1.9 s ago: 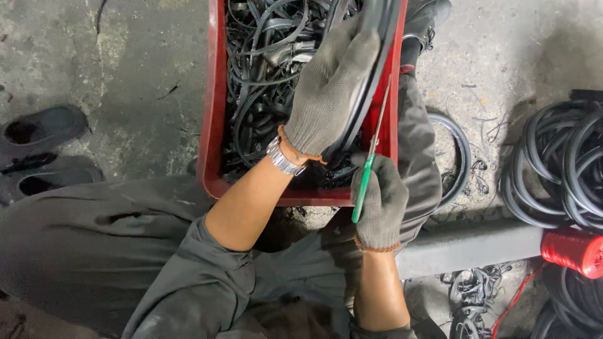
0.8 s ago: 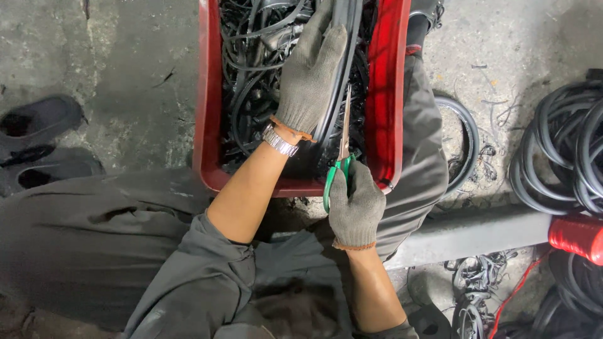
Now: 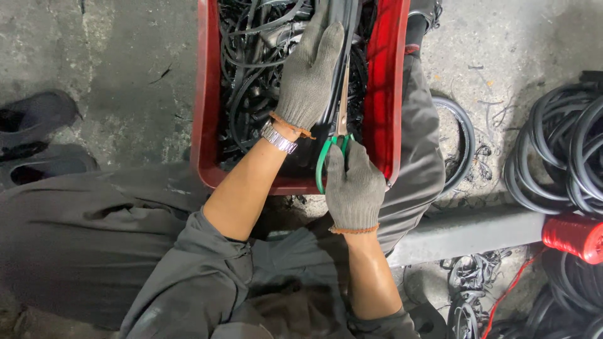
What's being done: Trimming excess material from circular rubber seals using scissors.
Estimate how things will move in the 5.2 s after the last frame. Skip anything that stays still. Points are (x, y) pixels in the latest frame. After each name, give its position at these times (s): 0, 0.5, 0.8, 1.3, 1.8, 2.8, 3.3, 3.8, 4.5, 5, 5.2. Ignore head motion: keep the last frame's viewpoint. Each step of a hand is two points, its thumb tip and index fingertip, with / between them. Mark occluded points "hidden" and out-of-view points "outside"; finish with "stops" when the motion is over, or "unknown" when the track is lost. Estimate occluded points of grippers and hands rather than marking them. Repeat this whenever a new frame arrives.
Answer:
green-handled scissors: (340, 132) (362, 90) (386, 82) (369, 145) (342, 143) (315, 146) (317, 140) (326, 130) (354, 80) (368, 38) (379, 60)
black rubber ring seal: (339, 61) (346, 70) (365, 77) (373, 69) (325, 49) (311, 53) (315, 51) (325, 52) (336, 60) (343, 58) (352, 65)
left hand: (338, 34)/outside (348, 40)/(335, 5) (369, 47)/(357, 19) outside (324, 8)/outside (297, 11)/(316, 18) (305, 19)/(324, 18) (316, 22)/outside (333, 38)/(334, 16) (339, 42)/(333, 22) (346, 55)/(344, 48)
right hand: (335, 147)/(342, 143) (358, 104)/(362, 116) (388, 90)/(375, 97) (376, 134)/(360, 129) (344, 157)/(342, 149) (311, 160)/(318, 149) (312, 155)/(320, 146) (322, 145)/(327, 139) (356, 92)/(360, 105) (371, 49)/(365, 77) (383, 64)/(371, 74)

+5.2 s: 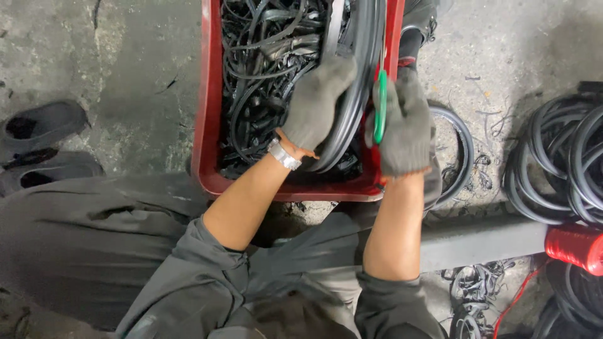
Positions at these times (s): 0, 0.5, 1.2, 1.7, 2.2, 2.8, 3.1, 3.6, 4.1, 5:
green-handled scissors: (382, 75) (374, 152) (331, 157) (330, 145) (330, 127) (355, 67) (378, 64) (363, 140) (348, 155) (341, 156)
black rubber ring seal: (356, 80) (366, 77) (333, 58) (330, 61) (327, 58) (336, 64) (358, 72) (365, 79) (347, 76) (341, 75)
left hand: (350, 71)/(348, 64) outside/(359, 21) (327, 33)/outside (321, 37)/(312, 1) (318, 41)/(308, 10) (332, 46)/(328, 18) (352, 68)/(349, 45) outside (350, 47)/(346, 32) (342, 53)/(334, 33)
right hand: (385, 79)/(374, 89) (375, 151)/(360, 154) (326, 173)/(335, 161) (323, 159)/(334, 149) (321, 143)/(332, 146) (350, 80)/(364, 92) (380, 66)/(376, 81) (364, 144)/(356, 140) (346, 168)/(349, 161) (334, 169)/(345, 166)

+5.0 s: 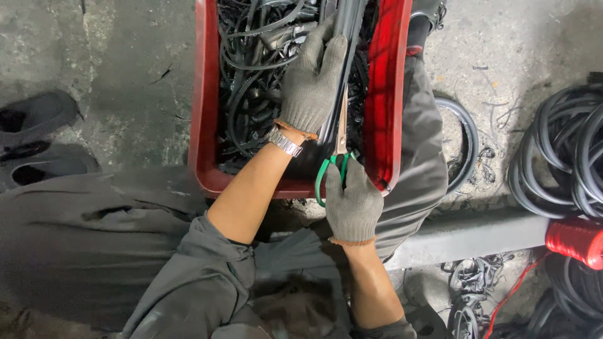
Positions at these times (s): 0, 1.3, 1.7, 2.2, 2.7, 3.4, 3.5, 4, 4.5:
green-handled scissors: (340, 151) (343, 139) (342, 129) (343, 94) (352, 50) (422, 65) (431, 64) (379, 113) (347, 141)
black rubber ring seal: (341, 66) (341, 67) (336, 61) (327, 69) (325, 72) (366, 92) (370, 91) (365, 56) (334, 62)
left hand: (343, 42)/(334, 21) (341, 47)/(333, 26) (337, 45)/(328, 30) (323, 46)/(319, 30) (324, 45)/(319, 31) (366, 43)/(363, 31) outside/(391, 12) (382, 29)/(362, 37) (322, 30)/(324, 14)
right hand: (333, 165)/(344, 161) (342, 154)/(342, 151) (335, 141)/(345, 147) (336, 108)/(353, 123) (348, 59)/(368, 81) (399, 90)/(402, 82) (399, 96)/(404, 84) (362, 136)/(363, 121) (346, 155)/(341, 150)

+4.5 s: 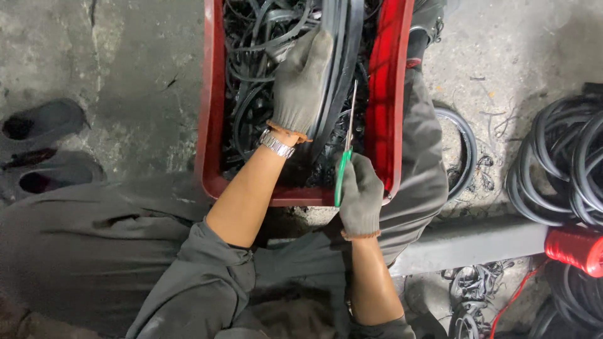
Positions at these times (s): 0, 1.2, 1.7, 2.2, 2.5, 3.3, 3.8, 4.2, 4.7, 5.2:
green-handled scissors: (348, 147) (354, 120) (331, 161) (330, 159) (334, 151) (370, 107) (350, 124) (335, 143) (328, 174) (328, 174)
black rubber ring seal: (334, 71) (349, 74) (334, 78) (335, 75) (339, 72) (360, 78) (315, 72) (328, 80) (384, 34) (352, 102)
left hand: (323, 40)/(325, 25) (349, 59)/(345, 47) (323, 45)/(328, 29) (325, 47)/(327, 32) (329, 49)/(330, 31) (356, 70)/(361, 74) (327, 35)/(309, 35) (289, 150)/(266, 47) (257, 4)/outside (138, 20)/(213, 48)
right hand: (346, 161)/(342, 156) (346, 136)/(355, 132) (323, 175)/(334, 169) (325, 174)/(334, 167) (327, 167)/(338, 160) (371, 109)/(363, 109) (332, 143)/(351, 136) (346, 98)/(359, 90) (457, 102)/(446, 88) (574, 158)/(527, 203)

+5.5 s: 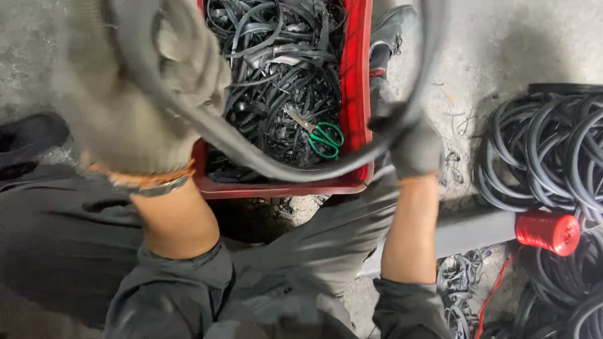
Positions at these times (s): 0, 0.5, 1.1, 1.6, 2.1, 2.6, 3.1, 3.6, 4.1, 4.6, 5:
green-handled scissors: (315, 132) (309, 126) (337, 163) (377, 161) (381, 161) (368, 154) (355, 144) (356, 135) (345, 141) (335, 133) (333, 129)
black rubber ring seal: (283, 61) (244, 77) (301, 74) (344, 88) (348, 90) (336, 76) (328, 89) (337, 89) (328, 90) (319, 90) (319, 89)
left hand: (74, 8)/(166, 69) (138, 32)/(195, 42) (263, 41)/(299, 25) (347, 46)/(361, 56) (341, 61)/(363, 66) (328, 38)/(348, 55) (323, 67)/(337, 72) (335, 64)/(345, 62) (321, 65)/(327, 53) (306, 69)/(311, 52) (311, 65)/(322, 56)
right hand: (398, 116)/(387, 120) (327, 136)/(329, 133) (346, 176)/(351, 177) (360, 210)/(363, 212) (362, 197)/(368, 181) (361, 191)/(360, 180) (352, 182)/(363, 168) (352, 180)/(369, 165) (338, 185)/(359, 171) (330, 177)/(350, 163) (329, 171)/(345, 158)

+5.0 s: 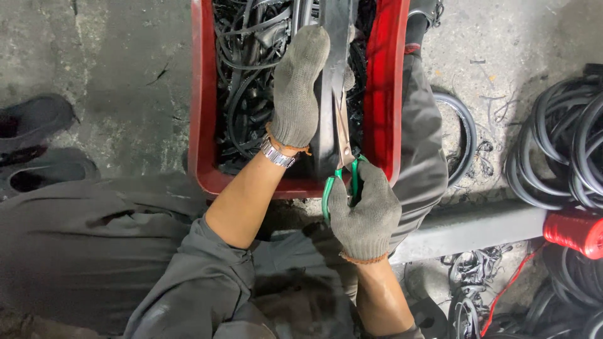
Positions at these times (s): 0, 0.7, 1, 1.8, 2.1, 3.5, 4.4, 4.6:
green-handled scissors: (345, 158) (345, 150) (346, 148) (348, 177) (340, 172) (337, 172) (339, 158) (341, 156)
black rubber ring seal: (329, 77) (330, 77) (331, 76) (350, 59) (339, 74) (324, 80) (329, 78) (334, 78)
left hand: (320, 49)/(334, 36) (320, 50)/(336, 35) (316, 57)/(325, 34) outside (325, 27)/(365, 36) (307, 31)/(327, 37) (318, 26)/(350, 42) (321, 37)/(353, 49)
right hand: (336, 177)/(354, 163) (333, 170)/(353, 156) (335, 168)/(349, 165) (338, 198)/(353, 189) (329, 189)/(348, 178) (330, 190)/(345, 182) (326, 174)/(345, 174) (329, 171)/(347, 169)

